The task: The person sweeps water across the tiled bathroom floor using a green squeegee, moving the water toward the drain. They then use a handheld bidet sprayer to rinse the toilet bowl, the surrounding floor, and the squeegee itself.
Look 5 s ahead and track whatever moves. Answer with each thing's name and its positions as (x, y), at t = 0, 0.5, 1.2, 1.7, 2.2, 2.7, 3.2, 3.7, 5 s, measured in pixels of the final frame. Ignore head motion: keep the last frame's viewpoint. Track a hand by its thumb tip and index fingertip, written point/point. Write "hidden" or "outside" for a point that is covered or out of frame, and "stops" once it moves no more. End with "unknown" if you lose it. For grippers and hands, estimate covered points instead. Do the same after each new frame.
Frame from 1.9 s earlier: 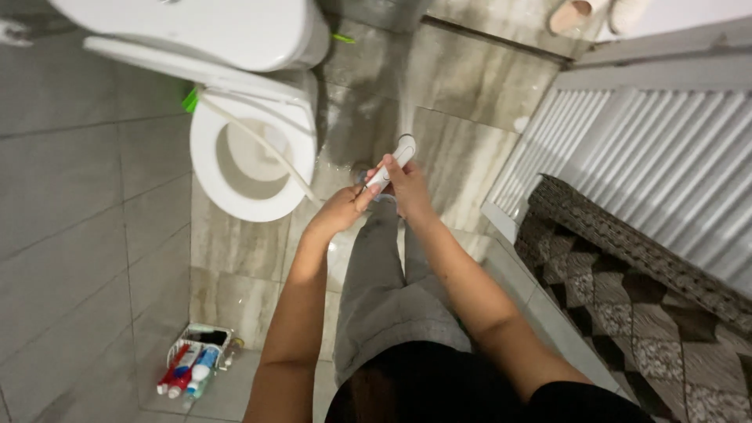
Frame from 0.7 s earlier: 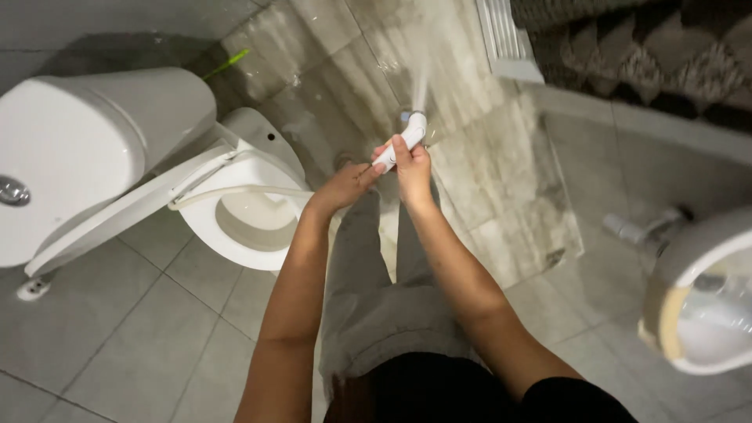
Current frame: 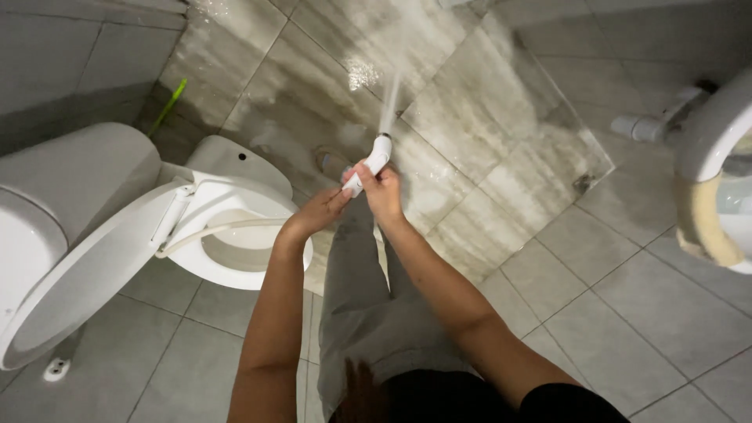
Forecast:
white handheld bidet sprayer with hose: (369, 167) (386, 196) (244, 243) (209, 232) (153, 255) (99, 378) (190, 394) (283, 377) (310, 254)
left hand: (351, 192)/(340, 210) (365, 217)/(351, 235) (270, 260)/(292, 265) (232, 248)/(258, 241) (196, 230)/(195, 229) (123, 300)/(135, 309) (131, 354)/(133, 334) (312, 305)/(302, 311) (324, 246)/(307, 260)
right hand: (361, 166)/(356, 168) (378, 195)/(375, 195) (229, 255)/(245, 252) (212, 239)/(226, 234) (156, 286)/(153, 277) (99, 420)/(95, 407) outside/(194, 411) (285, 377)/(284, 371) (302, 264)/(294, 249)

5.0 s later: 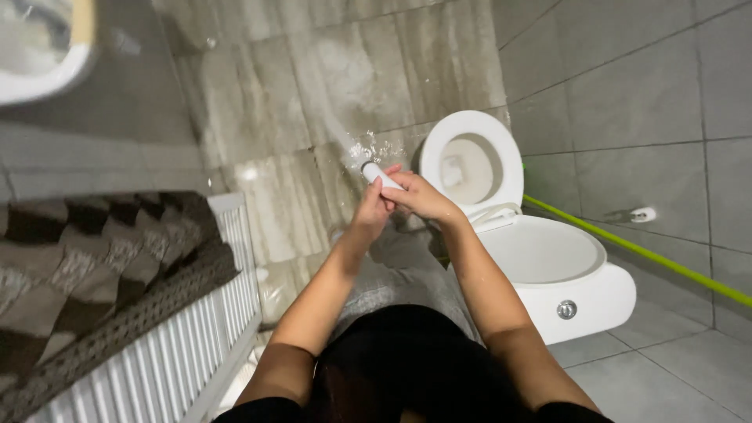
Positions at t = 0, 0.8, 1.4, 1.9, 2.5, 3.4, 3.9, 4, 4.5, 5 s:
white handheld bidet sprayer with hose: (384, 182) (361, 222) (421, 190) (463, 155) (445, 159) (403, 220) (397, 216) (387, 233) (403, 212) (499, 175)
left hand: (375, 177)/(399, 168) (361, 209)/(373, 207) (411, 171)/(425, 173) (455, 142)/(467, 142) (405, 160)/(413, 147) (375, 192)/(373, 175) (333, 214)/(327, 203) (333, 213)/(330, 203) (358, 212)/(353, 195) (386, 220)/(381, 201)
right hand: (385, 191)/(385, 198) (354, 243)/(362, 219) (415, 209)/(419, 187) (459, 162)/(466, 149) (454, 156)/(447, 169) (399, 236)/(406, 221) (393, 231)/(398, 219) (382, 247)/(384, 232) (396, 223)/(405, 216) (486, 172)/(501, 178)

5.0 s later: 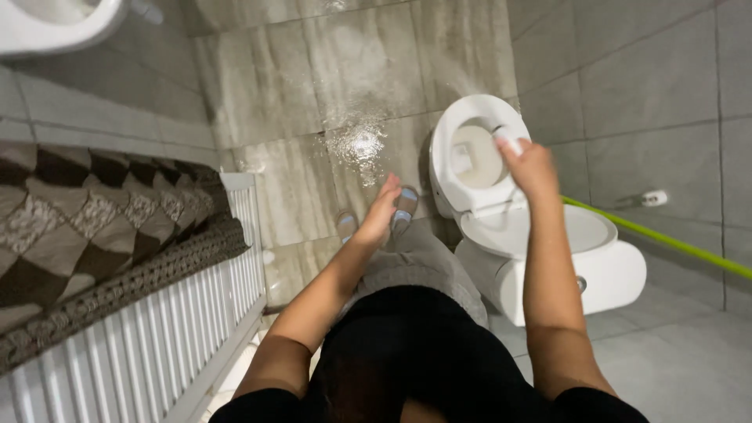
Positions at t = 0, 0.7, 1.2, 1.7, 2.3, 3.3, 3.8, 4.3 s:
white handheld bidet sprayer with hose: (511, 146) (577, 141) (516, 141) (499, 147) (471, 116) (647, 5) (642, 3) hidden
white oval toilet lid: (536, 231) (536, 231) (536, 231) (536, 231) (536, 231) (536, 231) (543, 226) (521, 198)
left hand: (397, 190)/(392, 174) (446, 177)/(444, 159) (498, 155)/(493, 144) (506, 151)/(507, 142) (464, 104)/(472, 104) outside outside (716, 136)/(702, 145)
right hand: (499, 142)/(512, 150) (571, 138)/(569, 154) (517, 140)/(512, 142) (496, 149)/(499, 152) (460, 130)/(483, 107) (687, 97)/(685, 83) (546, 241)/(587, 255) (525, 167)/(567, 159)

